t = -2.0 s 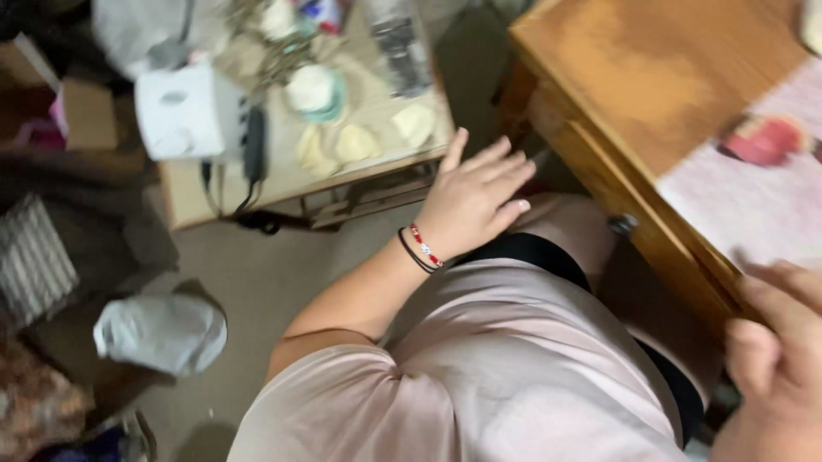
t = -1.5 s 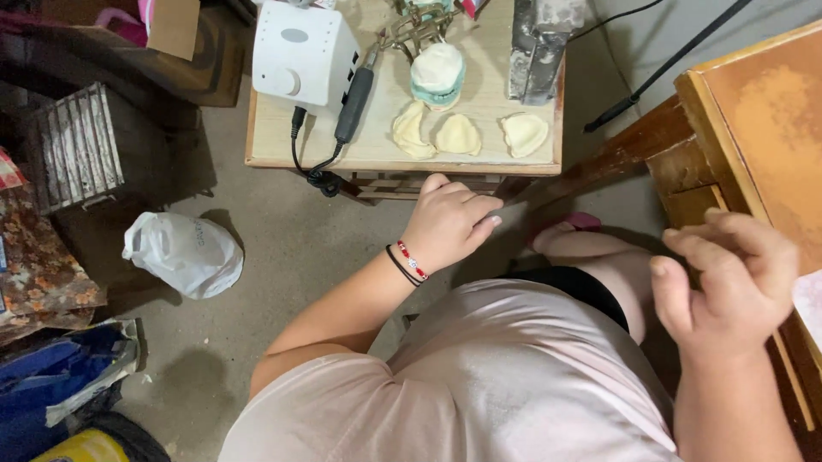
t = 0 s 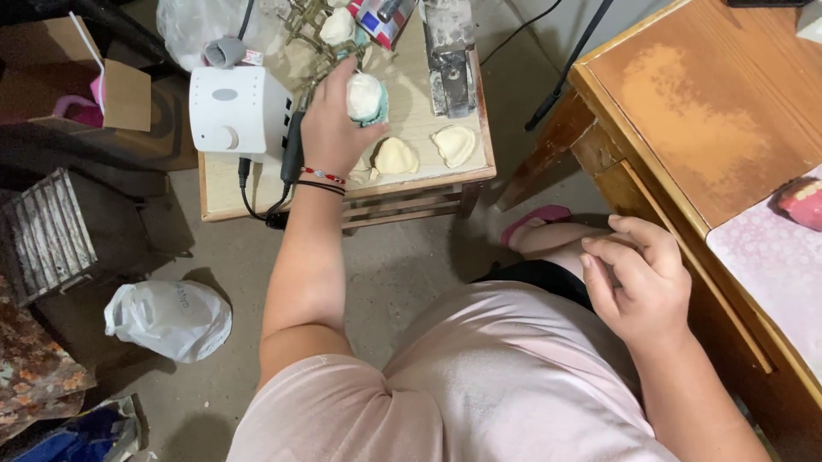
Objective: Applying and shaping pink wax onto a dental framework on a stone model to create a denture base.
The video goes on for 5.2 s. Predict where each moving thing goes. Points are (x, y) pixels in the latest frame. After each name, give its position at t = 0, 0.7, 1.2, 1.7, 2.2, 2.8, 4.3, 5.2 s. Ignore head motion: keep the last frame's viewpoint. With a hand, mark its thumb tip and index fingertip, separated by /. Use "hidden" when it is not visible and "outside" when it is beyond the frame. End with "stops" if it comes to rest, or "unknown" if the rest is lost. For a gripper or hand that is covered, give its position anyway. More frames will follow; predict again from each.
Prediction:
lower dental cast on brass articulator frame: (370, 112) (437, 162) (717, 220) (746, 206) (821, 267) outside outside outside
upper dental cast on brass articulator arm: (362, 95) (398, 77) (787, 82) (821, 72) outside outside outside outside
upper wax denture with pink palate: (801, 203) (801, 203) (801, 203) (815, 106) outside stops
left hand: (385, 126)/(352, 58) (421, 188)/(372, 32) (714, 237)/(750, 14) (726, 230)/(804, 1) (783, 311)/outside outside (808, 272)/outside (788, 263)/(818, 271)
right hand: (591, 252)/(590, 246) (620, 257)/(624, 250) (817, 299)/(810, 295) (717, 242)/(766, 188) outside outside outside outside

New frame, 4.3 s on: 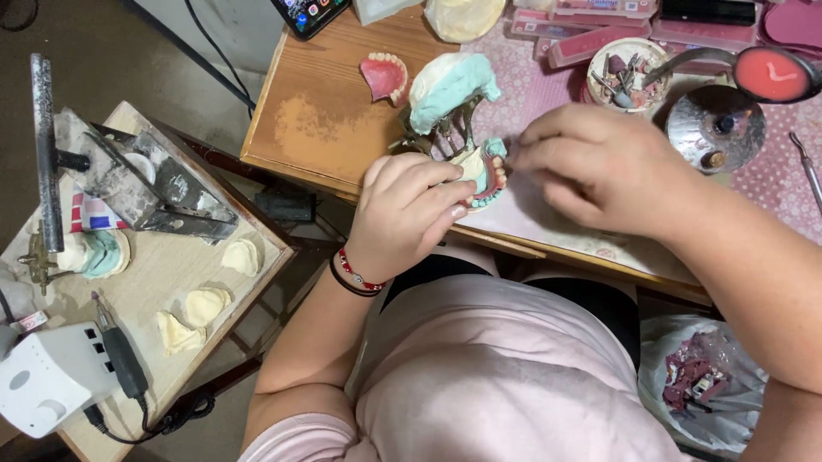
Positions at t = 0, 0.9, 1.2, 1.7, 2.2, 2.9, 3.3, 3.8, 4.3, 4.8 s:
lower dental cast on brass articulator frame: (473, 177) (471, 173) (472, 171) (471, 176) (501, 192) (521, 199) (526, 195) (527, 176) (538, 167) (533, 170)
upper dental cast on brass articulator arm: (452, 89) (453, 87) (451, 87) (454, 86) (460, 106) (477, 175) (365, 108) (284, 102) stops
U-shaped lower wax denture: (489, 189) (487, 186) (488, 183) (479, 191) (479, 191) (539, 220) (546, 218) (546, 203) stops
left hand: (460, 200)/(471, 189) (458, 194)/(472, 190) (460, 191)/(473, 189) (477, 137)/outside (483, 106)/(481, 62) (493, 188)/(485, 118) (374, 103)/(380, 60) (286, 99)/(264, 83) (344, 127)/(297, 80) (510, 203)/(491, 127)
right hand: (544, 173)/(514, 161) (543, 172)/(505, 177) (546, 177)/(503, 174) (546, 127)/(524, 99) (517, 95)/(493, 124) (530, 92)/(489, 120) (543, 92)/(500, 128) (588, 65)/(543, 94) (619, 69)/(565, 89) (635, 80)/(564, 71)

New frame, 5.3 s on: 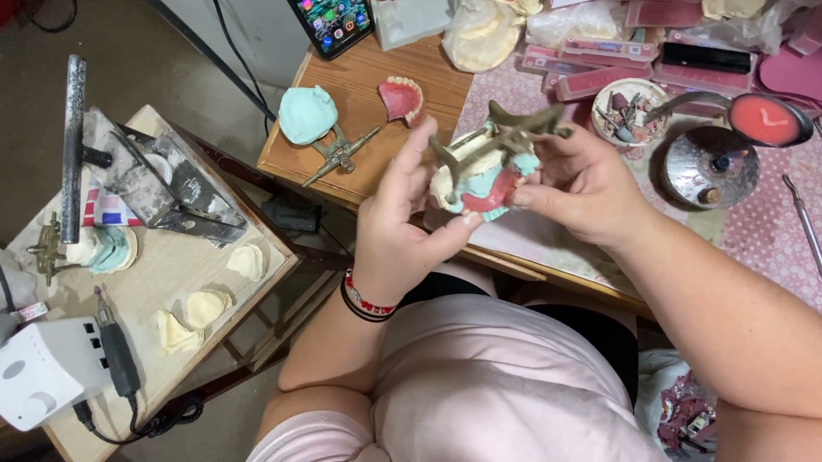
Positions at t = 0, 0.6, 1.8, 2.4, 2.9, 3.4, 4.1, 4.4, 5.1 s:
lower dental cast on brass articulator frame: (484, 171) (487, 187) (476, 178) (474, 179) (480, 173) (507, 193) (505, 174) (502, 156) (469, 116)
U-shaped lower wax denture: (492, 195) (483, 203) (480, 175) (480, 175) (506, 192) (538, 212) (544, 191) (546, 174) (701, 172)
left hand: (476, 214)/(431, 125) (467, 231)/(433, 142) (439, 172)/(456, 132) (443, 165)/(459, 152) (482, 195)/(451, 141) (502, 219)/(460, 188) (498, 207)/(510, 193) (497, 186)/(509, 171) (596, 199)/(599, 173)
right hand: (515, 197)/(509, 138) (522, 208)/(524, 147) (487, 233)/(507, 139) (491, 232)/(513, 146) (485, 228)/(505, 138) (520, 245)/(540, 163) (515, 220)/(557, 151) (516, 215)/(560, 149) outside

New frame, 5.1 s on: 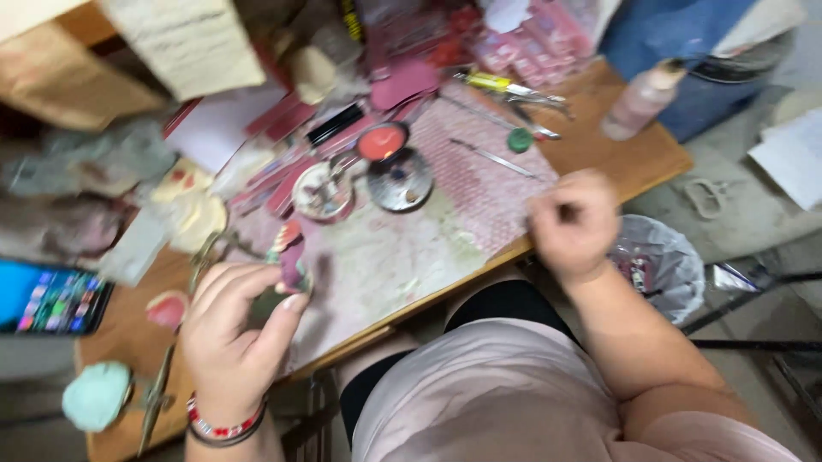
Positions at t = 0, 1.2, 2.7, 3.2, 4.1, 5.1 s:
U-shaped lower wax denture: (290, 257) (353, 206) (358, 207) (359, 205) (213, 291) (296, 277)
alcohol torch bottle: (641, 101) (426, 232) (428, 239) (451, 230) (538, 172) (345, 303)
left hand: (304, 289)/(288, 274) (331, 236)/(336, 204) (334, 237)/(341, 205) (335, 238)/(343, 207) (239, 316)/(222, 299) (292, 309)/(245, 305)
right hand: (535, 196)/(544, 202) (420, 271)/(442, 200) (420, 271)/(437, 210) (441, 260)/(465, 199) (534, 178)/(528, 175) (360, 321)/(362, 256)

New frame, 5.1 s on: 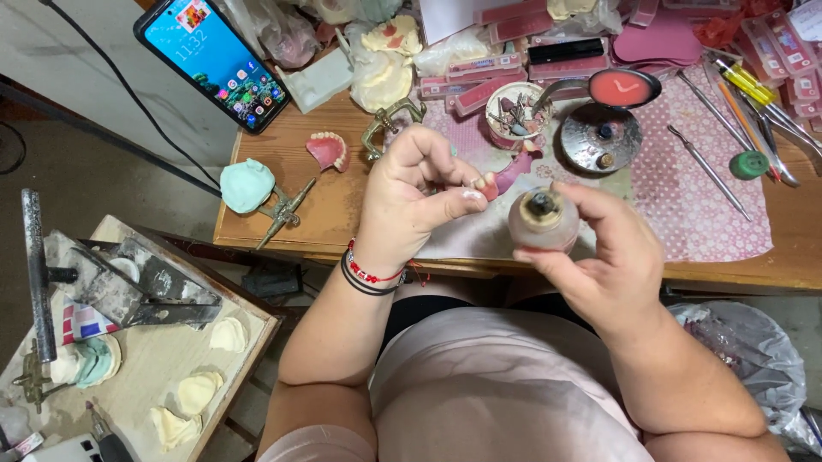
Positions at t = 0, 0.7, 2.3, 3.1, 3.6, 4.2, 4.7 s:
U-shaped lower wax denture: (510, 172) (512, 168) (448, 175) (445, 175) (447, 165) (444, 169) (437, 184)
left hand: (485, 200)/(449, 173) (483, 192)/(431, 169) (428, 193)/(428, 183) (428, 192)/(435, 183) (428, 186)/(442, 180) (430, 193)/(443, 175) (453, 158)/(446, 144)
right hand: (520, 248)/(563, 190) (527, 246)/(560, 200) (642, 221)/(662, 206) (475, 170)/(454, 171) (482, 177)/(459, 175) (481, 180)/(462, 175) (474, 182)/(448, 165)

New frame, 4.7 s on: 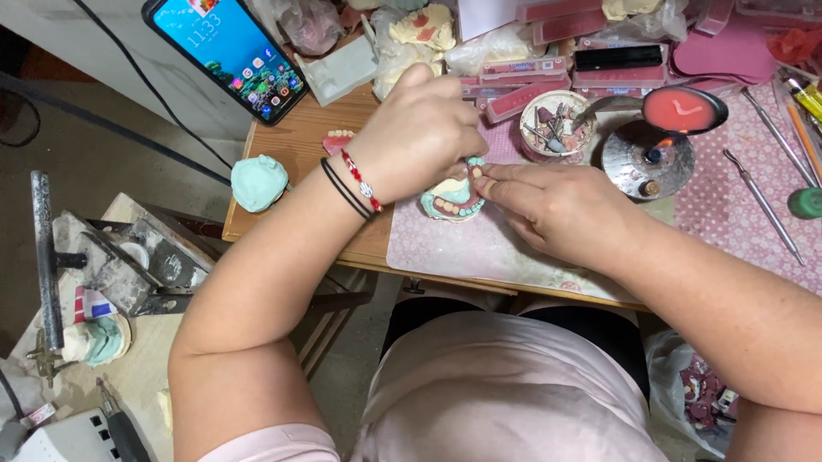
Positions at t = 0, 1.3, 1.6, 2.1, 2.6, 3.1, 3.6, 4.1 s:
left hand: (481, 178)/(475, 162) (465, 176)/(460, 161) (462, 165)/(458, 159) (462, 176)/(453, 157) (458, 178)/(456, 160) (465, 185)/(461, 156) (455, 208)/(453, 206) (462, 199)/(471, 200)

